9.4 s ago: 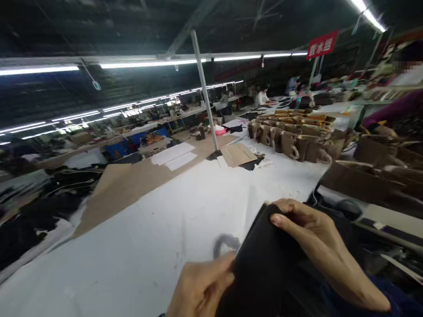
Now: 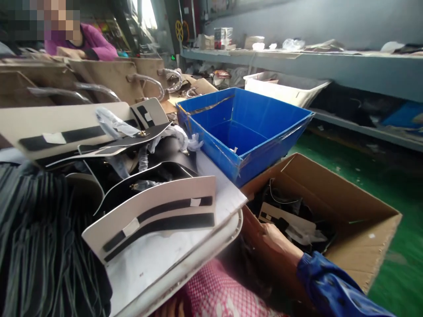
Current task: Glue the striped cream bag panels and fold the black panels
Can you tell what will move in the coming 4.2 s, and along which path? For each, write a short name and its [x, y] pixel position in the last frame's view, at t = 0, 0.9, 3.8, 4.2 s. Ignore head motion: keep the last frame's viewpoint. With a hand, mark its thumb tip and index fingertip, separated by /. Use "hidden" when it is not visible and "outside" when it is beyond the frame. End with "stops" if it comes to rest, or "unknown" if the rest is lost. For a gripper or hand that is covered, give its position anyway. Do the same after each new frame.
brown cardboard box: [324, 225] [355, 235] [329, 224] [329, 224]
left hand: [222, 261]/[219, 251] [225, 216]/[223, 205] [246, 221]/[248, 204] [245, 218]/[248, 204]

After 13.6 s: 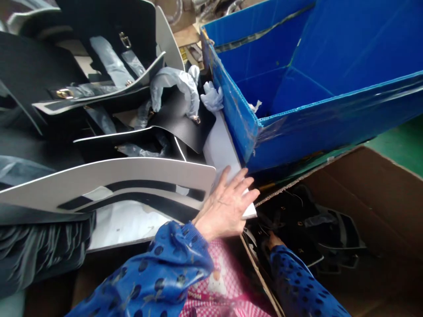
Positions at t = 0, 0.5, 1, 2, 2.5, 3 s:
bunch of black panels with wrapped handles: hidden hidden [310, 242] hidden hidden outside
left hand: [247, 213]/[257, 193] [245, 213]/[258, 193] [250, 211]/[258, 190] [132, 289]/[125, 279] unknown

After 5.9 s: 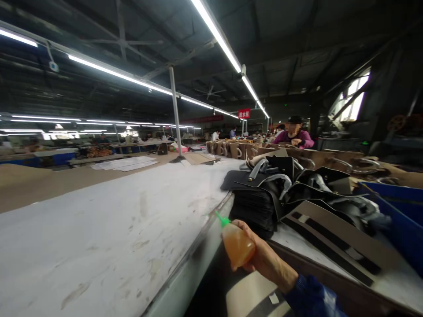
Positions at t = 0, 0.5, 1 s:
amber glue bottle with green nozzle: [238, 245] [305, 264] [321, 263]
right hand: [243, 225]/[229, 224] [328, 266]/[304, 253] [333, 265]/[319, 260]

